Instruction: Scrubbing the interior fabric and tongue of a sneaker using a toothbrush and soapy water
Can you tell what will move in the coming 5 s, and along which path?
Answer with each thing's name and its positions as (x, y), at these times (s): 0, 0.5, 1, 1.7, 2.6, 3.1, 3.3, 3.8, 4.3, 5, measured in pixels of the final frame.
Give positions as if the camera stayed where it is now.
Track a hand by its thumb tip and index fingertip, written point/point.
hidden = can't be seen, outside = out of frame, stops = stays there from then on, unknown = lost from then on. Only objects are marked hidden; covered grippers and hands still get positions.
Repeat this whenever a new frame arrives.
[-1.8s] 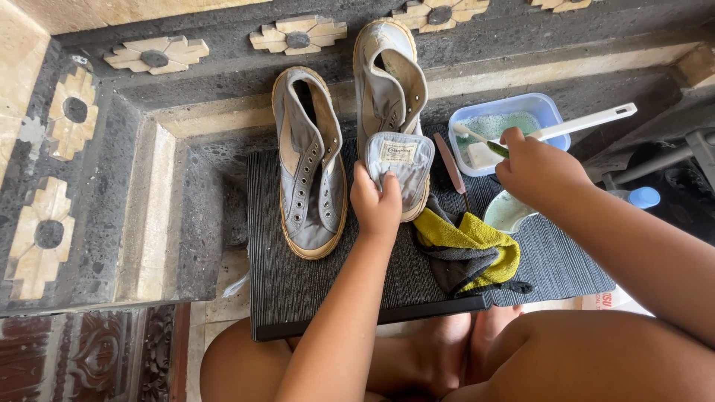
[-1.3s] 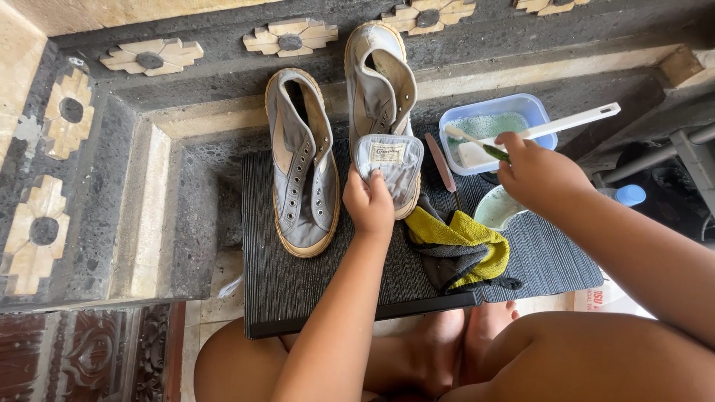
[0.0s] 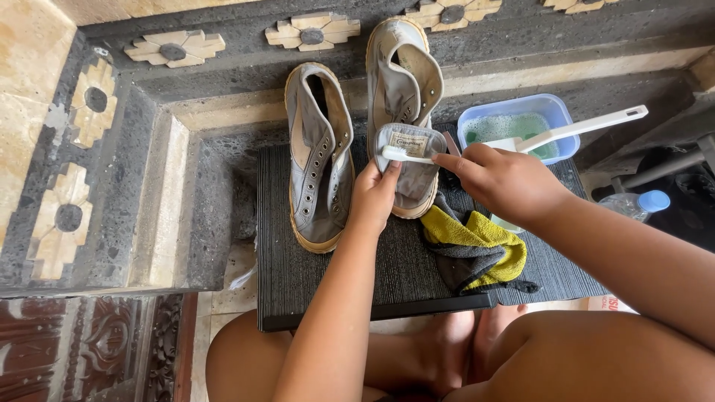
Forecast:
green and white toothbrush: (436, 162) (438, 163) (439, 163) (445, 161) (453, 162) (455, 161) (463, 161) (472, 159) (459, 169) (461, 163)
left hand: (397, 165)/(398, 155) (399, 165)/(400, 156) (402, 166)/(400, 155) (402, 165)/(397, 151) (402, 164)/(397, 150) (400, 163)/(396, 151) (400, 163)/(396, 150) (403, 160)/(397, 148) (395, 160)/(385, 143) (392, 162)/(379, 143)
right hand: (466, 166)/(447, 154) (465, 167)/(445, 157) (468, 170)/(449, 159) (475, 168)/(454, 158) (482, 169)/(462, 157) (486, 170)/(463, 157) (492, 169)/(472, 154) (499, 171)/(479, 154) (486, 175)/(466, 164) (485, 173)/(467, 162)

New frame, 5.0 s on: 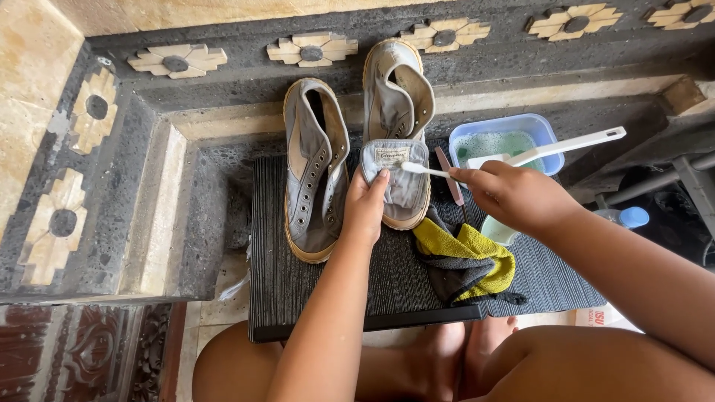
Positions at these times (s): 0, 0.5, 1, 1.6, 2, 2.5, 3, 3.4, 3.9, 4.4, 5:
green and white toothbrush: (452, 175) (447, 192) (466, 173) (457, 194) (456, 183) (452, 176) (442, 184) (448, 172) (453, 185) (503, 158) (493, 159)
left hand: (386, 173)/(374, 155) (386, 172)/(374, 153) (385, 170)/(373, 154) (384, 169)/(373, 154) (385, 168)/(374, 154) (386, 169)/(374, 153) (386, 170)/(374, 154) (386, 171)/(376, 154) (386, 170)/(375, 155) (376, 177)/(381, 168) (381, 177)/(390, 179)
right hand: (476, 185)/(459, 174) (466, 199)/(449, 189) (485, 185)/(471, 170) (478, 199)/(462, 190) (476, 192)/(460, 181) (470, 190)/(456, 176) (465, 191)/(446, 178) (469, 184)/(458, 172) (475, 192)/(463, 183) (522, 179)/(522, 157) (518, 180)/(503, 158)

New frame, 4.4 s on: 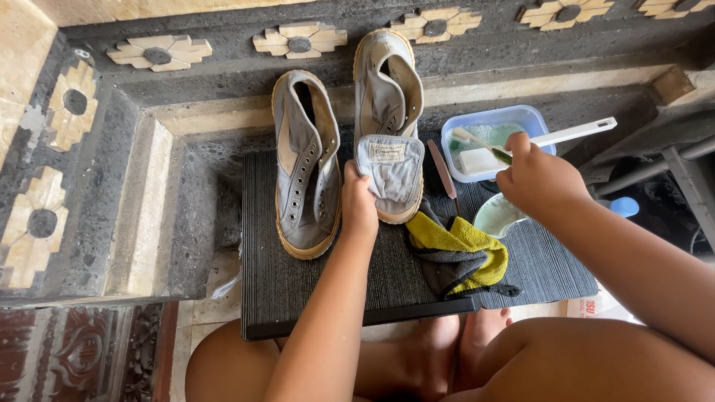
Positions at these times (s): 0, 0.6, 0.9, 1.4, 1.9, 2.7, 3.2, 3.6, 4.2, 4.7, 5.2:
green and white toothbrush: (496, 151) (486, 152) (485, 154) (491, 153) (497, 150) (510, 125) (439, 166) (423, 172) (422, 171) (425, 176) (424, 192)
left hand: (368, 172)/(374, 162) (374, 171)/(383, 173) (375, 172)/(384, 174) (377, 171)/(383, 168) (377, 170)/(384, 168) (373, 169)/(383, 164) (377, 169)/(386, 162) (389, 174)/(388, 161) (390, 178)/(383, 160) (372, 169)/(379, 157) (366, 170)/(381, 157)
right hand: (515, 172)/(515, 149) (511, 173)/(496, 150) (513, 177)/(497, 157) (507, 177)/(500, 150) (512, 165)/(512, 143) (519, 144)/(522, 125) (460, 174)/(450, 155) (455, 179)/(425, 166) (448, 177)/(423, 167) (448, 183)/(425, 171) (447, 196)/(423, 188)

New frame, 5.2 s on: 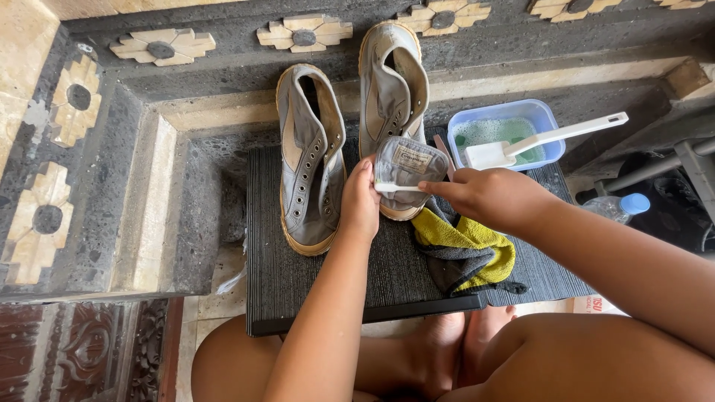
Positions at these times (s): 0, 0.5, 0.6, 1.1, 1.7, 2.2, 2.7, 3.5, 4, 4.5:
green and white toothbrush: (428, 189) (434, 171) (436, 167) (438, 185) (445, 168) (444, 167) (441, 186) (460, 162) (460, 178) (504, 142)
left hand: (369, 165)/(384, 153) (375, 164)/(379, 155) (375, 163)/(380, 153) (375, 160)/(378, 153) (373, 160)/(379, 152) (374, 159)/(380, 152) (374, 160)/(380, 154) (375, 158)/(378, 151) (371, 159)/(371, 148) (389, 151)/(392, 137)
right hand: (451, 192)/(427, 184) (463, 175)/(440, 167) (464, 174)/(443, 163) (463, 187)/(442, 180) (479, 176)/(452, 164) (471, 177)/(451, 164) (469, 185)/(445, 180) (486, 174)/(465, 157) (487, 185)/(466, 175) (520, 165)/(523, 134)

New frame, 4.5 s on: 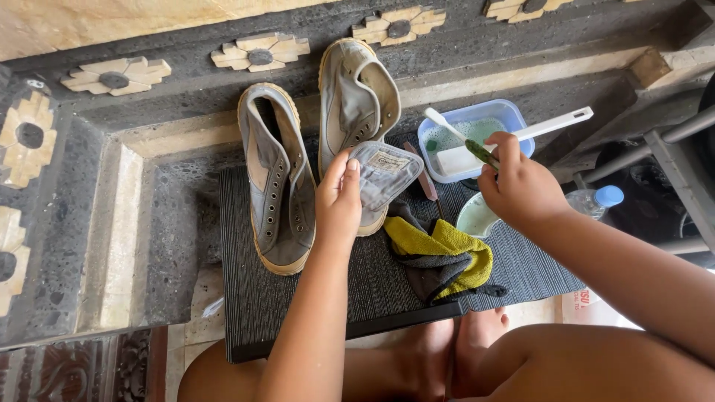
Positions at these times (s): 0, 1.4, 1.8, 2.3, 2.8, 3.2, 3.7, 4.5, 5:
green and white toothbrush: (473, 145) (465, 150) (468, 149) (473, 146) (478, 154) (487, 120) (436, 179) (430, 179) (434, 187)
left hand: (358, 164)/(361, 149) (355, 182)/(343, 174) (374, 175)/(356, 162) (352, 171)/(359, 177) (349, 172)/(361, 178) (378, 204)/(367, 181) (379, 198)/(364, 178) (375, 195)/(363, 176) (373, 195)/(361, 175)
right hand: (491, 167)/(490, 136) (490, 172)/(482, 150) (489, 163)/(480, 145) (497, 158)/(490, 143) (501, 166)/(496, 149) (512, 149)/(516, 127) (469, 184)/(468, 174) (468, 187)/(444, 169) (468, 189)/(449, 178)

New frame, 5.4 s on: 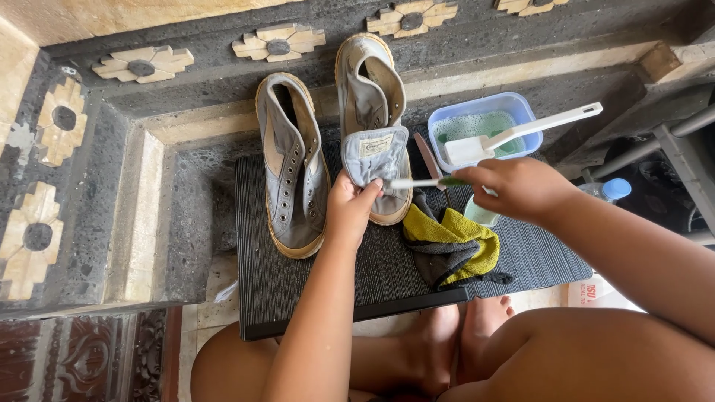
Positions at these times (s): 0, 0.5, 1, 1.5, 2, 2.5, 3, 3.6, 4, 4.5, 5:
left hand: (381, 183)/(370, 166) (380, 183)/(370, 168) (382, 178)/(371, 165) (381, 173)/(369, 164) (380, 177)/(369, 163) (373, 173)/(368, 166) stops
right hand: (477, 182)/(456, 175) (480, 182)/(464, 178) (473, 186)/(456, 181) (470, 190)/(452, 179) (479, 177)/(462, 168) (471, 184)/(455, 179) (471, 180)/(458, 172) (468, 187)/(460, 179) (471, 183)/(464, 176) (478, 179)/(471, 169) (473, 190)/(468, 184)

